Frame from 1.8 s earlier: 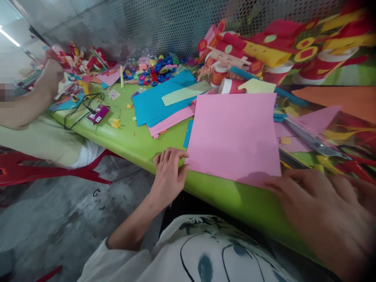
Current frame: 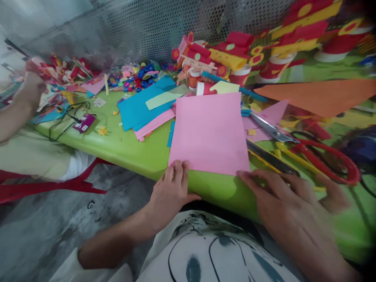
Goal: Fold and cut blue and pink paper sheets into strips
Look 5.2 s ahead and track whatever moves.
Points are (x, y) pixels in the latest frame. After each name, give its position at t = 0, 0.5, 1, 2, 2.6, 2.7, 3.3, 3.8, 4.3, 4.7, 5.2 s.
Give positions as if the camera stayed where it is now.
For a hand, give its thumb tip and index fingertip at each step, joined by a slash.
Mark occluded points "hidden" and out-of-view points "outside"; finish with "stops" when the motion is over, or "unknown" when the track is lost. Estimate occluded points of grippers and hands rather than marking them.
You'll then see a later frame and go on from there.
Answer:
large pink paper sheet: (209, 132) (207, 132) (211, 135) (210, 142) (209, 144) (216, 141) stops
left hand: (197, 195)/(187, 162) (191, 189)/(178, 162) (188, 188)/(179, 163) (171, 168)/(171, 172) (168, 170)/(167, 177) (168, 170)/(167, 177) (175, 165)/(177, 167) (176, 166)/(177, 170) (175, 164)/(173, 169) (176, 165)/(173, 163) (172, 169)/(191, 169)
right hand: (261, 189)/(241, 175) (258, 185)/(242, 173) (262, 184)/(252, 177) (244, 180)/(244, 180) (248, 182)/(248, 178) (253, 182)/(254, 177) (257, 182)/(253, 176) (262, 184)/(259, 176) (262, 180)/(262, 178) (259, 182)/(260, 181) (259, 180)/(259, 176)

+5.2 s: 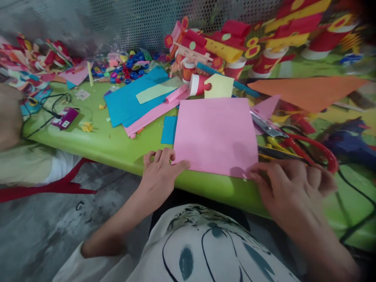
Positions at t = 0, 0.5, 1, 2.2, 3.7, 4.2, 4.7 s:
left hand: (167, 166)/(186, 166) (194, 184)/(197, 172) (229, 207)/(232, 166) (182, 184)/(183, 159) (171, 163)/(170, 169) (172, 162)/(169, 169) (169, 163)/(166, 164)
right hand: (253, 174)/(252, 170) (254, 173)/(249, 168) (257, 174)/(255, 168) (233, 192)/(235, 171) (256, 181)/(241, 176) (250, 177)/(249, 174) (249, 176)/(249, 172)

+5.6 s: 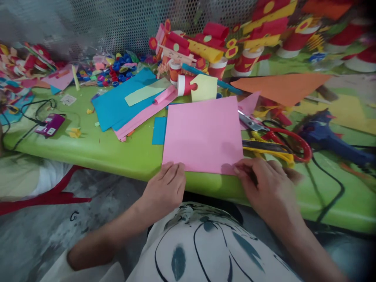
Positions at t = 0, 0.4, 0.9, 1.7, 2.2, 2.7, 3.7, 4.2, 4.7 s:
left hand: (178, 179)/(182, 175) (217, 200)/(218, 166) (212, 199)/(218, 165) (207, 195)/(208, 161) (208, 196)/(208, 161) (214, 202)/(229, 166) (173, 185)/(166, 159) (200, 184)/(200, 164) (196, 181)/(200, 164)
right hand: (238, 168)/(237, 167) (243, 168)/(243, 169) (243, 171)/(236, 165) (240, 169)/(237, 171) (242, 170)/(234, 166) (244, 187)/(231, 177) (246, 185)/(232, 174) (248, 186)/(232, 174) (264, 185)/(260, 173)

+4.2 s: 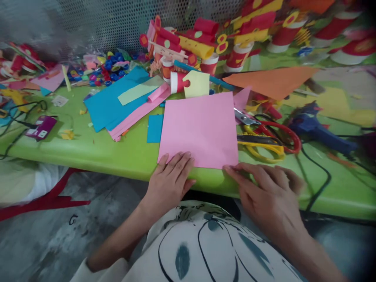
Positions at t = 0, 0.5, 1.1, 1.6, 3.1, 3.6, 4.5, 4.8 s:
large pink paper sheet: (199, 131) (200, 131) (200, 129) (199, 125) (209, 126) (210, 126) (216, 126) (218, 127)
left hand: (196, 179)/(196, 159) (192, 177)/(196, 159) (180, 160)/(190, 158) (172, 155)/(180, 155) (225, 159)/(218, 156) (221, 161)/(222, 158) (221, 157)/(223, 155) (225, 158)/(218, 157)
right hand: (243, 179)/(228, 168) (258, 177)/(254, 166) (235, 166)/(236, 156) (233, 155)/(228, 155) (236, 156)/(232, 155) (238, 157)/(236, 156) (241, 159)/(240, 153) (244, 160)/(242, 153)

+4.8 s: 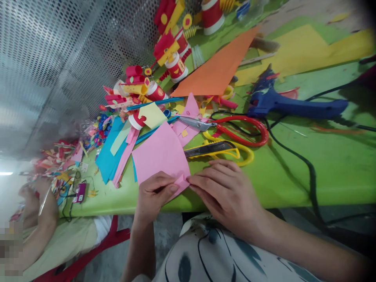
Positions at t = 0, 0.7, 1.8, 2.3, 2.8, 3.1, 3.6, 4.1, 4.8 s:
large pink paper sheet: (161, 160) (161, 160) (161, 159) (161, 159) (160, 160) (155, 163) (153, 171) (151, 167) (152, 164)
left hand: (181, 184)/(180, 183) (180, 184)/(178, 184) (179, 183)/(179, 184) (177, 183)/(179, 184) (179, 190)/(177, 185) (175, 190)/(173, 189) (174, 196)/(174, 184) (171, 195)/(167, 199) (168, 200)/(171, 205)
right hand: (192, 184)/(183, 180) (195, 183)/(178, 173) (194, 182)/(181, 178) (193, 182)/(184, 181) (193, 182)/(186, 179) (192, 182)/(183, 178) (192, 180)/(187, 181) stops

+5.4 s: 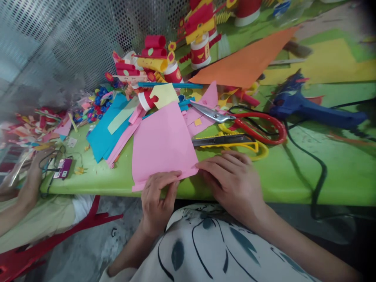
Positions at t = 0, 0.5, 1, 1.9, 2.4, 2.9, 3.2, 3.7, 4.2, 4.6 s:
large pink paper sheet: (162, 146) (162, 146) (160, 149) (160, 153) (160, 152) (159, 149) (160, 148) (161, 147) stops
left hand: (175, 181)/(180, 179) (183, 176)/(182, 184) (154, 182)/(155, 182) (151, 183)/(150, 188) (146, 190)/(149, 193) (144, 185)/(147, 186) (143, 180)/(145, 185) (146, 184)/(151, 182) (143, 179)/(147, 183) (144, 176)/(146, 177)
right hand: (203, 166)/(195, 166) (207, 165)/(198, 163) (200, 170)/(195, 166) (191, 177)/(202, 177) (201, 179)/(201, 179) (203, 179)/(194, 179) (199, 174)/(198, 174) (200, 178)/(192, 174) (199, 167)/(198, 170) (196, 166)/(197, 164)

